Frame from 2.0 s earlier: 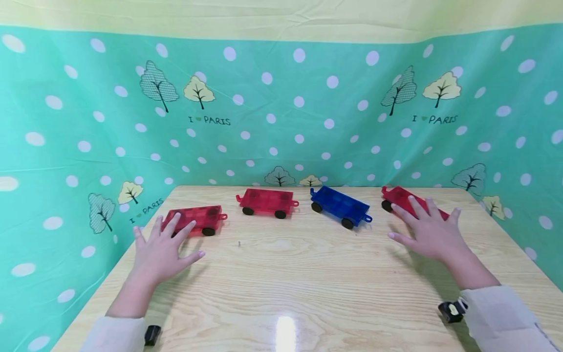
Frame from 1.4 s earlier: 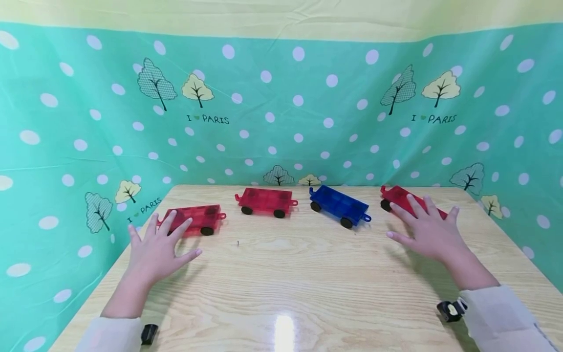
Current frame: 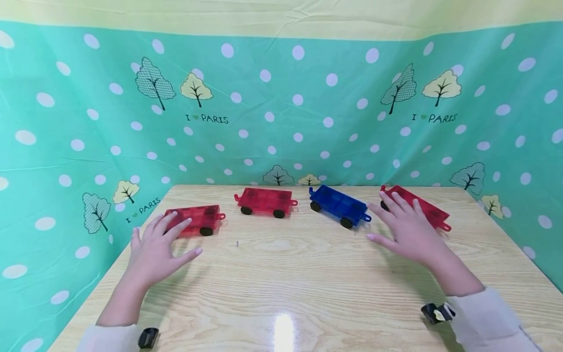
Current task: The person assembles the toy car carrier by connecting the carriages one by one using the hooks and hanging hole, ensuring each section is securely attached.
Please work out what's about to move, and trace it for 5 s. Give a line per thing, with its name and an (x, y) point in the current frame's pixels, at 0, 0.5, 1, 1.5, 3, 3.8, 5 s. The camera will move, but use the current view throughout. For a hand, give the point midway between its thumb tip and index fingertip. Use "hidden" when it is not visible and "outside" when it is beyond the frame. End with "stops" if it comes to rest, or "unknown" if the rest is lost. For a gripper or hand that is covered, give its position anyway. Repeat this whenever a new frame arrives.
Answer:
left hand: (190, 236) (188, 235) (185, 230) (185, 222) (194, 214) (196, 215) (201, 221)
right hand: (367, 222) (352, 224) (332, 223) (315, 214) (275, 205) (268, 200) (274, 205)

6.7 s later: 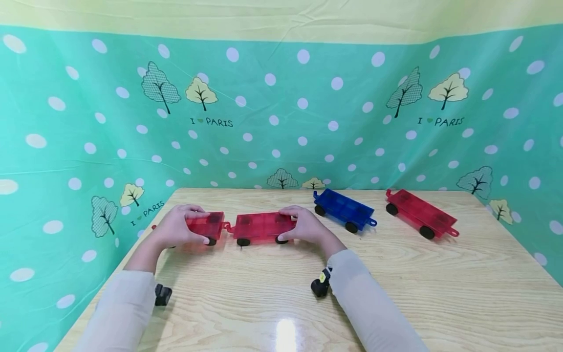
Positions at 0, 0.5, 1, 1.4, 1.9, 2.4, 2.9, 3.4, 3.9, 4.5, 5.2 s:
right hand: (274, 225) (273, 226) (273, 227) (275, 232) (282, 234) (292, 222) (301, 216) (316, 211) (327, 206) (334, 203) (336, 207)

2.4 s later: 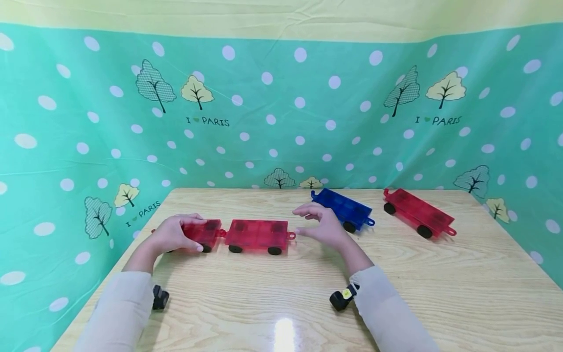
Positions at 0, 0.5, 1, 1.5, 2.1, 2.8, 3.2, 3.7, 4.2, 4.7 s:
blue toy carriage: (343, 208) (343, 208) (343, 208) (341, 208) (341, 208) (341, 208) (343, 211) (346, 213) (345, 218) (346, 226)
right hand: (290, 222) (299, 216) (314, 211) (325, 206) (331, 203) (334, 207) (338, 210) (342, 214) (342, 220) (341, 229)

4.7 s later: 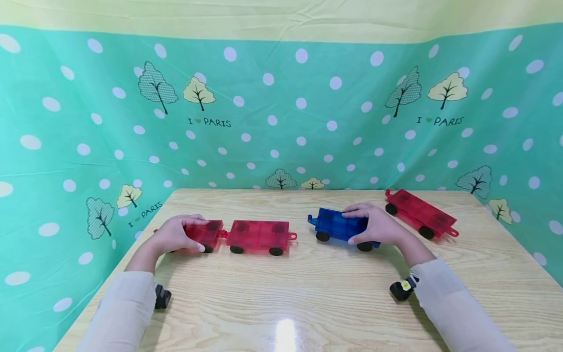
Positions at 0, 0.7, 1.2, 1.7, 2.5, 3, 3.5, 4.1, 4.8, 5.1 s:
blue toy carriage: (347, 227) (343, 238) stops
left hand: (202, 235) (202, 235) (202, 234) (211, 231) (228, 229) (241, 231) (255, 232) (268, 238) stops
right hand: (342, 230) (337, 242) (335, 242) unknown

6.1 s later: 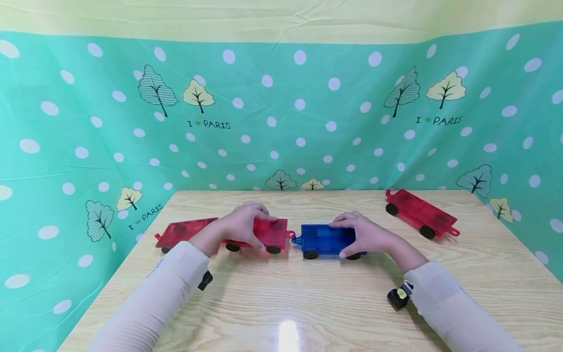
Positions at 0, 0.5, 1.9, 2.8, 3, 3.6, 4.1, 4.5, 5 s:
left hand: (268, 236) (266, 238) (260, 242) stops
right hand: (332, 242) (327, 243) (337, 244) (359, 232) (366, 231) (387, 221) (401, 215) (406, 212) (410, 208)

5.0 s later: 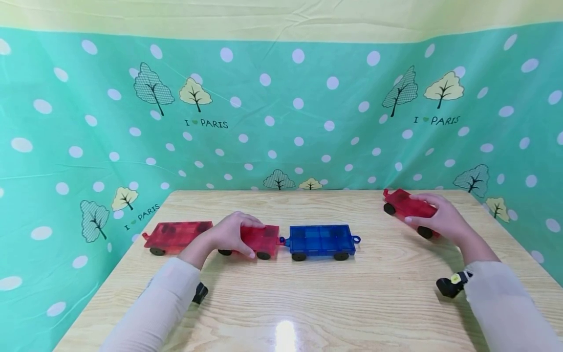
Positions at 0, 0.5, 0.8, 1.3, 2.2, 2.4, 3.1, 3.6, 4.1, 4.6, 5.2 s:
red toy carriage: (418, 211) (418, 211) (419, 211) (418, 214) (416, 222) (417, 224) (419, 231) (418, 236) (413, 240) stops
left hand: (257, 243) (257, 242) (258, 243) (258, 243) (258, 243) (258, 243) (258, 243) (257, 242) (259, 243) (262, 239) (273, 235)
right hand: (408, 207) (409, 206) (411, 208) (410, 212) (409, 222) (409, 224) (412, 231) (412, 240) (406, 246) (403, 245) (402, 245)

